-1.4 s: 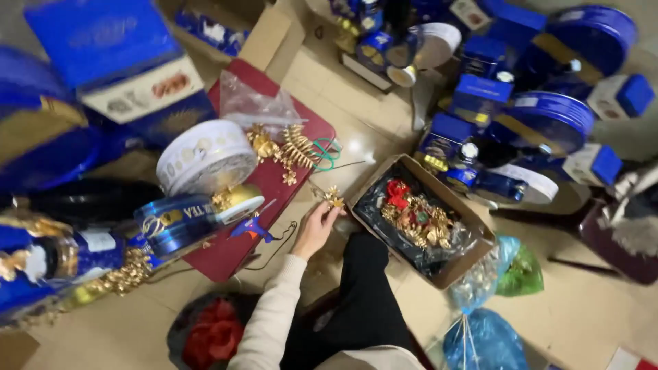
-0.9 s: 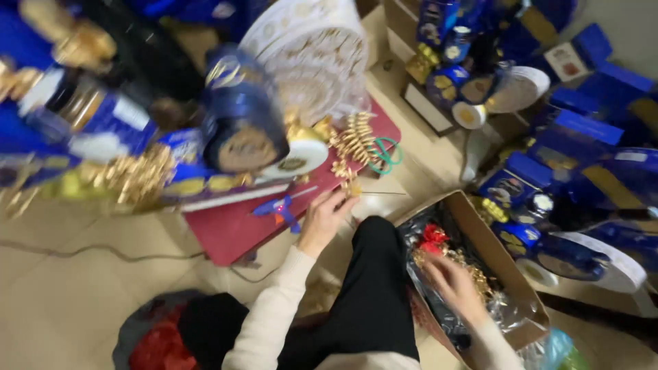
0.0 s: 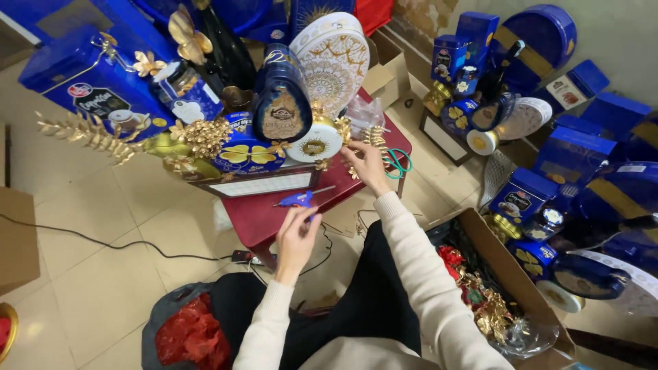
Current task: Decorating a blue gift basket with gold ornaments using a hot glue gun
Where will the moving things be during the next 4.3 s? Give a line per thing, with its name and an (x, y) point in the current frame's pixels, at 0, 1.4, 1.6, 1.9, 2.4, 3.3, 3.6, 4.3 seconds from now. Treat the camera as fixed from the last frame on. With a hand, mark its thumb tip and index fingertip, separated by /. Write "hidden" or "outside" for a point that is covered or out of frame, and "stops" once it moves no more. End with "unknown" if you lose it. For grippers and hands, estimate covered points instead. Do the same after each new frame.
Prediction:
gold flower sprig: (344, 129) (363, 93) (364, 91) (367, 98) (365, 116) (358, 148) (318, 185) (290, 190)
left hand: (321, 216)/(318, 207) (279, 235)/(279, 228) (275, 231)/(274, 224) (241, 208)/(224, 201) (233, 196)/(195, 195) (239, 191)/(210, 183) (304, 213)/(301, 203) (284, 211)/(284, 207)
right hand: (342, 149)/(342, 147) (342, 111)/(346, 107) (339, 113)/(345, 110) (342, 116)/(346, 114) (347, 123)/(344, 123) (356, 154)/(355, 150) (312, 203)/(310, 209) (296, 212)/(312, 207)

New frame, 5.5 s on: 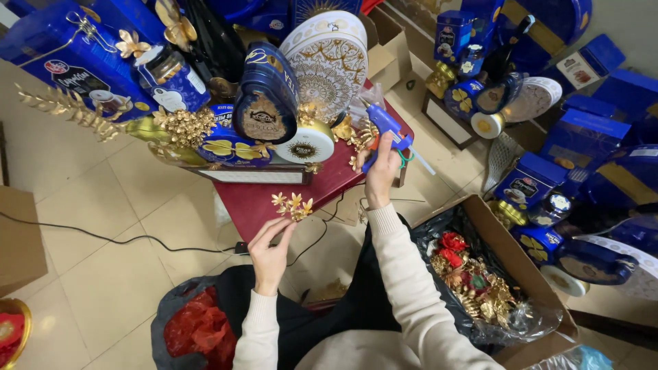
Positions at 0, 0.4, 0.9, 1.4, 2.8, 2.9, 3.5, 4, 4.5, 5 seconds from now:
gold flower sprig: (293, 206) (289, 207) (289, 206) (289, 205) (291, 206) (291, 206) (291, 207) (281, 206) (310, 175) (369, 132)
blue hot glue gun: (385, 125) (385, 122) (380, 125) (378, 129) (368, 136) (367, 136) (362, 138) (334, 201) (277, 195) (277, 195)
left hand: (293, 223)/(292, 221) (291, 224)/(290, 221) (291, 224)/(290, 221) (291, 225)/(290, 221) (292, 225)/(291, 222) (292, 225)/(291, 222) (292, 226)/(290, 222) (285, 227)/(284, 223) (297, 200)/(299, 196) (349, 153)/(356, 149)
right hand: (390, 134)/(366, 145) (390, 130)/(366, 144) (389, 134)/(365, 146) (387, 137)/(361, 144) (380, 142)/(356, 151) (379, 143)/(355, 152) (373, 144)/(354, 159) (337, 198)/(329, 208) (316, 194)/(314, 192) (364, 146)/(371, 136)

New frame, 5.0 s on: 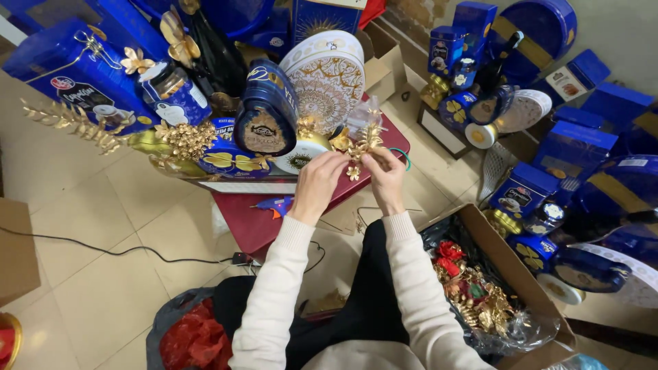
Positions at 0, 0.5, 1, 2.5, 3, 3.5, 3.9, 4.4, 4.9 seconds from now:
gold flower sprig: (364, 142) (356, 117) (357, 116) (352, 116) (351, 115) (348, 114) (352, 115) (362, 116) (354, 113)
left hand: (345, 163)/(352, 158) (336, 180)/(338, 174) (332, 189)/(334, 185) (338, 135)/(330, 139) (334, 135)/(332, 137) stops
right hand: (360, 156)/(367, 146) (348, 135)/(351, 129) (345, 133)/(349, 127) (345, 131)/(347, 127) (343, 132)/(346, 129) (352, 125)/(366, 112) (345, 125)/(354, 120) (355, 123)/(361, 121) (349, 122)/(353, 118)

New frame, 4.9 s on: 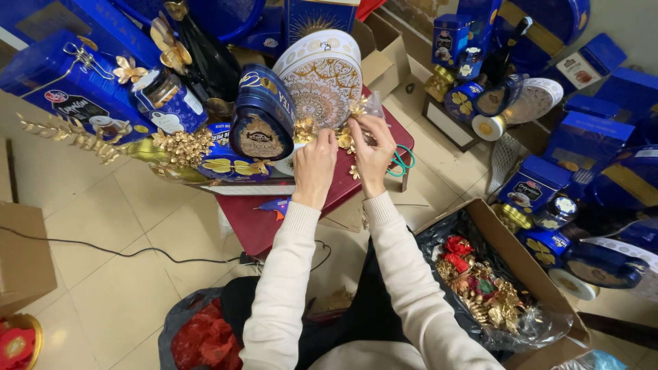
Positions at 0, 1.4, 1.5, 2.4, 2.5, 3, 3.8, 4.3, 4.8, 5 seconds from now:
left hand: (333, 135)/(332, 137) (332, 132)/(329, 135) (332, 131)/(329, 135) (324, 147)/(321, 140) (325, 148)/(320, 138) (324, 147)/(317, 128) (326, 165)/(321, 150) (335, 155)/(334, 140) (332, 157)/(324, 131) (330, 155)/(322, 129)
right hand: (352, 121)/(355, 116) (340, 133)/(345, 124) (337, 137)/(345, 124) (330, 136)/(329, 131) (329, 136)/(330, 131) (329, 136)/(330, 130) (332, 137)/(329, 135) (333, 136)/(329, 134) (342, 148)/(337, 142) (333, 186)/(328, 189)

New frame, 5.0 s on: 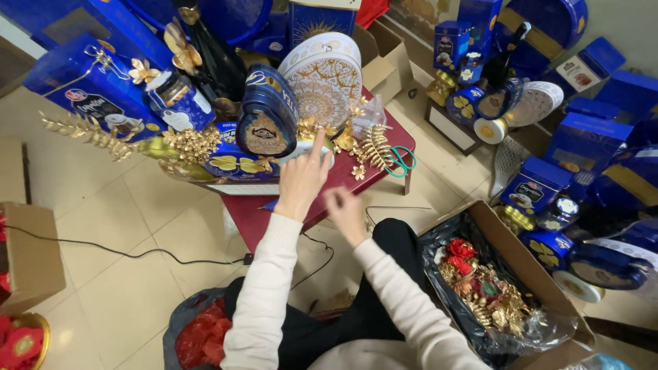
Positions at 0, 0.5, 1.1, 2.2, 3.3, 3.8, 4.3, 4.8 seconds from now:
gold flower sprig: (355, 112) (350, 112) (351, 112) (354, 114) (354, 115) (306, 81) stops
blue hot glue gun: (270, 207) (270, 206) (332, 211) (361, 144) (361, 147) (365, 189) (275, 206) (256, 207)
left hand: (330, 156)/(322, 130) (330, 151)/(323, 129) (332, 148)/(323, 135) (328, 143)/(326, 142) (325, 139)/(325, 136) (337, 168)/(329, 173) (274, 218)/(272, 222) (177, 193)/(180, 192)
right hand: (334, 187)/(329, 190) (291, 220)/(294, 214) (329, 227)/(337, 216) (354, 150)/(364, 171) (352, 152)/(362, 170) (358, 190)/(355, 210) (273, 220)/(276, 217) (300, 191)/(323, 172)

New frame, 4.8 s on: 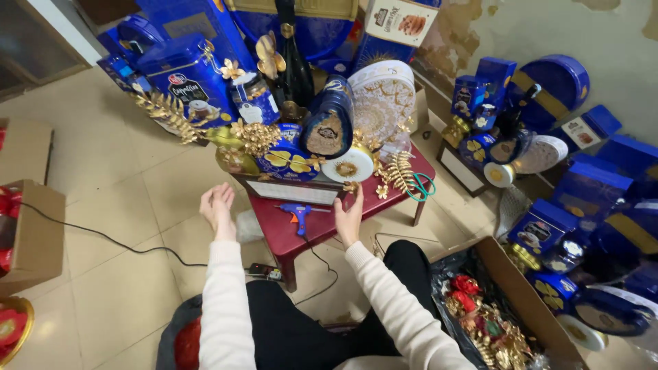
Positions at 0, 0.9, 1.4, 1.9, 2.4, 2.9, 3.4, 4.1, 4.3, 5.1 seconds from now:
blue gift basket with tins and bottle: (291, 111) (269, 111) (255, 126) stops
large gold flower ornament: (374, 161) (374, 161) (354, 155) (353, 164) (344, 185) (349, 198) stops
bunch of gold mesh leaves: hidden hidden hidden hidden (349, 308) (349, 308) (349, 308) (345, 307) (346, 310) (397, 232)
left hand: (221, 186)/(223, 186) (228, 198)/(222, 188) (239, 210)/(235, 213) (289, 209)/(294, 217) (334, 222)/(334, 221) (338, 240)/(339, 237) (343, 324)/(333, 305) (344, 360)/(343, 324) (343, 358)/(344, 331) (377, 240)/(383, 214)
right hand: (338, 200)/(360, 186) (332, 172)/(336, 161) (361, 163)/(359, 154) (356, 159)/(356, 159) (360, 187)/(362, 179) (370, 220)/(368, 216) (358, 303)/(360, 299) (343, 355)/(349, 327) (342, 352)/(345, 330) (377, 227)/(394, 211)

